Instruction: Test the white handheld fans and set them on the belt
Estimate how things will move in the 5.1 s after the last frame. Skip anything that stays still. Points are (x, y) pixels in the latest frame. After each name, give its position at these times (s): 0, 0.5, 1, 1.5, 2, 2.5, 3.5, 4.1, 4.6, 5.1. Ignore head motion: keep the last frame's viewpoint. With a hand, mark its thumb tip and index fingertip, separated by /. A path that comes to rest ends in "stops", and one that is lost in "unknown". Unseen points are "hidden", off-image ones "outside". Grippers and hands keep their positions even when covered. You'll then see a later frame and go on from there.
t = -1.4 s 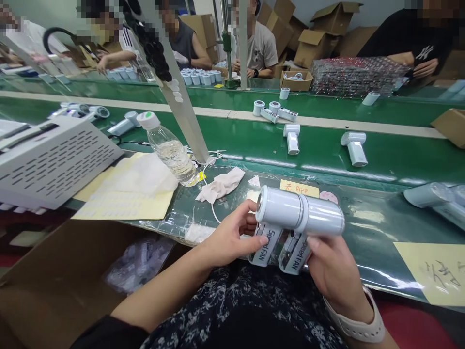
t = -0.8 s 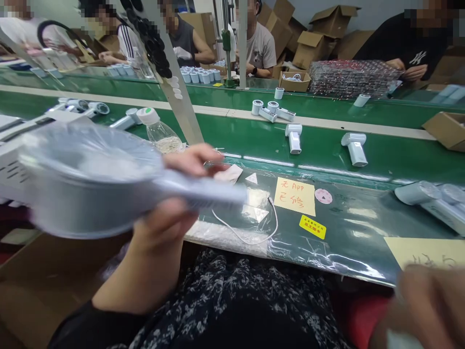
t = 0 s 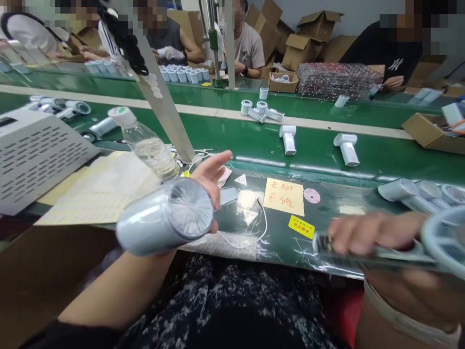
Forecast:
white handheld fan: (173, 213) (284, 184) (385, 181) (379, 188) stops
white handheld fan: (414, 247) (318, 231) (373, 192) (253, 166) (257, 165) (244, 200) (273, 227) (284, 225) (285, 218) (281, 215)
white handheld fan: (288, 139) (288, 139) (288, 139) (288, 139) (290, 131) (230, 167) (217, 199) stops
white handheld fan: (347, 148) (347, 148) (347, 148) (351, 136) (309, 131) (253, 162) (233, 181) stops
left hand: (208, 218)/(210, 203) (242, 208)/(252, 171) (264, 187)/(270, 181) (255, 160)/(263, 171) (250, 161)/(267, 169) (224, 205)/(240, 201) (162, 100)/(167, 94) (210, 118)/(204, 126) (281, 243)/(271, 245) (274, 243)/(255, 239)
right hand: (361, 235)/(357, 224) (305, 227)/(301, 216) (354, 197)/(362, 186) (337, 146)/(339, 145) (291, 144)/(303, 148) (253, 194)/(254, 192) (276, 234)/(269, 227) (293, 218)/(276, 216) (294, 214)/(278, 207) (288, 213)/(275, 204)

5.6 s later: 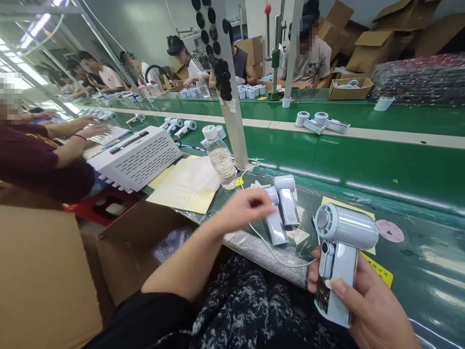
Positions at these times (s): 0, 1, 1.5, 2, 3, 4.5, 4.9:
white handheld fan: (341, 257) (331, 248) (292, 229) (305, 249) (204, 253) hidden hidden
translucent plastic bag: hidden (214, 185) (253, 206) (253, 194) (218, 243) (169, 223) (176, 249)
left hand: (281, 211)/(266, 217) (218, 179)/(214, 179) (280, 210)/(280, 199) (293, 242)/(321, 235) (191, 210)/(187, 184) (178, 200)/(180, 195) (131, 204)/(122, 204)
right hand: (330, 275)/(317, 254) (320, 255)/(314, 245) (299, 255)/(294, 230) (286, 246)/(286, 250) (282, 244)/(274, 218) (272, 233)/(282, 212) (268, 237)/(281, 211)

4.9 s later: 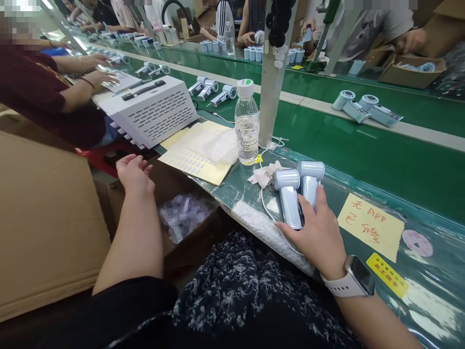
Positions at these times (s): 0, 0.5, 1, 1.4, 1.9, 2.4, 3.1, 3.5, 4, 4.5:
white handheld fan: (288, 196) (306, 199) (292, 191) (294, 179) (301, 181) (291, 182) (270, 170) (261, 192) (270, 190) (269, 189)
white handheld fan: (310, 181) (325, 188) (310, 187) (318, 175) (323, 176) (318, 180) (293, 167) (280, 191) (291, 179) (289, 185)
pale wiping cloth: (264, 175) (264, 175) hidden hidden hidden hidden hidden hidden (275, 200) (280, 217)
white charging cable: (280, 231) (280, 231) (302, 249) (278, 267) (278, 267) (276, 263) (301, 262) (302, 248) stops
left hand: (140, 158)/(132, 157) (311, 214)/(315, 204) (278, 189)/(299, 201) (271, 164)/(298, 185) (283, 168)/(305, 194) (272, 166)/(297, 195) (249, 153)/(280, 181) (245, 175)/(267, 198) (259, 182)/(282, 202) (262, 184)/(280, 206)
right hand: (279, 220)/(298, 197) (312, 220)/(312, 204) (334, 211)/(332, 213) (291, 245)/(290, 248) (297, 234)/(292, 248) (306, 233)/(302, 256) (340, 229)/(334, 237) (282, 180)/(273, 173) (274, 198)/(268, 202) (275, 224)/(267, 229)

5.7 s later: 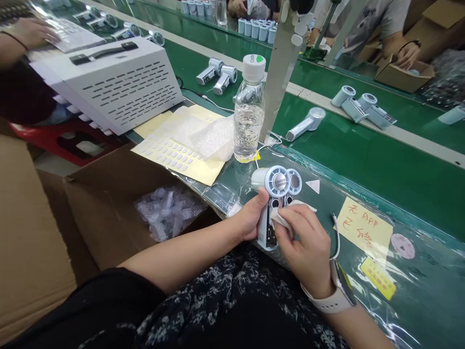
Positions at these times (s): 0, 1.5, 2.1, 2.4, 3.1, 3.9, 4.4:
white handheld fan: (291, 189) (285, 198) (287, 198) (287, 199) (283, 203) (288, 199) (294, 186)
clear plastic bottle: (249, 111) (359, 239) (352, 249) (360, 246) (301, 87) (247, 112) (247, 112)
pale wiping cloth: (283, 217) (310, 171) (310, 171) (310, 171) (310, 171) (315, 177) (281, 203)
left hand: (262, 188)/(280, 210) (250, 176)/(272, 203) (252, 176)/(274, 202) (251, 176)/(274, 203) (250, 181)/(275, 206) (254, 179)/(276, 205) (267, 187)/(293, 198)
right hand: (280, 218)/(271, 219) (378, 178)/(335, 195) (348, 192)/(307, 207) (353, 197)/(314, 207) (278, 69)/(300, 71) (327, 178)/(324, 181) (276, 211)/(267, 217)

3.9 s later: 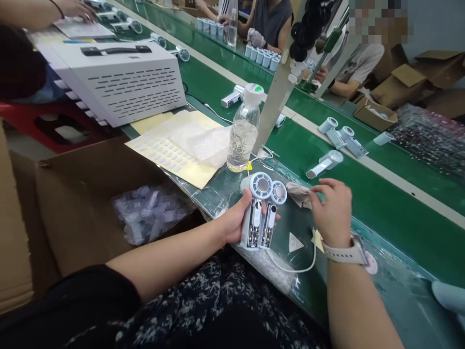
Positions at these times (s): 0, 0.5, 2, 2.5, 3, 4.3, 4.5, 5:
white handheld fan: (256, 207) (258, 208) (252, 202) (293, 259) (282, 198) (304, 225) stops
white handheld fan: (273, 210) (280, 199) (272, 208) (317, 229) (354, 255) (347, 267) (348, 263) (350, 268)
pale wiping cloth: (299, 194) (267, 213) (296, 211) (340, 241) stops
left hand: (245, 188)/(262, 215) (256, 197)/(279, 211) (239, 182)/(259, 213) (289, 267)/(295, 235) (287, 235)/(289, 207) (319, 250)/(304, 228) (323, 252)/(305, 234) (318, 250)/(306, 232)
right hand: (309, 195)/(306, 198) (262, 220)/(253, 225) (310, 195)/(312, 186) (287, 258)/(289, 241) (341, 272)/(332, 257) (341, 276)/(327, 260) (345, 272)/(330, 257) (347, 275)/(329, 261)

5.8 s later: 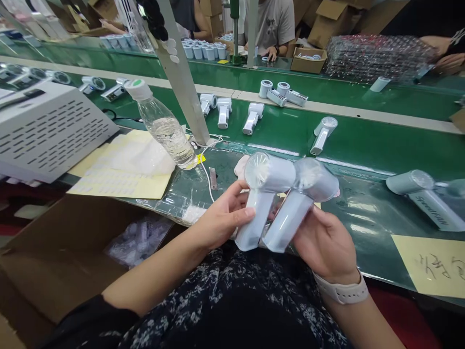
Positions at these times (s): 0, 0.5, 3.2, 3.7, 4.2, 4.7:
white handheld fan: (262, 196) (256, 202) (189, 167) (265, 196) (294, 193) (340, 177)
white handheld fan: (302, 201) (304, 210) (427, 216) (304, 208) (340, 187) (364, 173)
left hand: (260, 215)/(260, 193) (254, 202)/(265, 203) (220, 198)/(223, 180) (261, 180)/(282, 173) (294, 165)/(313, 174) (324, 154)/(312, 136)
right hand: (310, 201)/(287, 197) (317, 201)/(292, 209) (399, 192)/(369, 182) (301, 194)/(300, 182) unknown

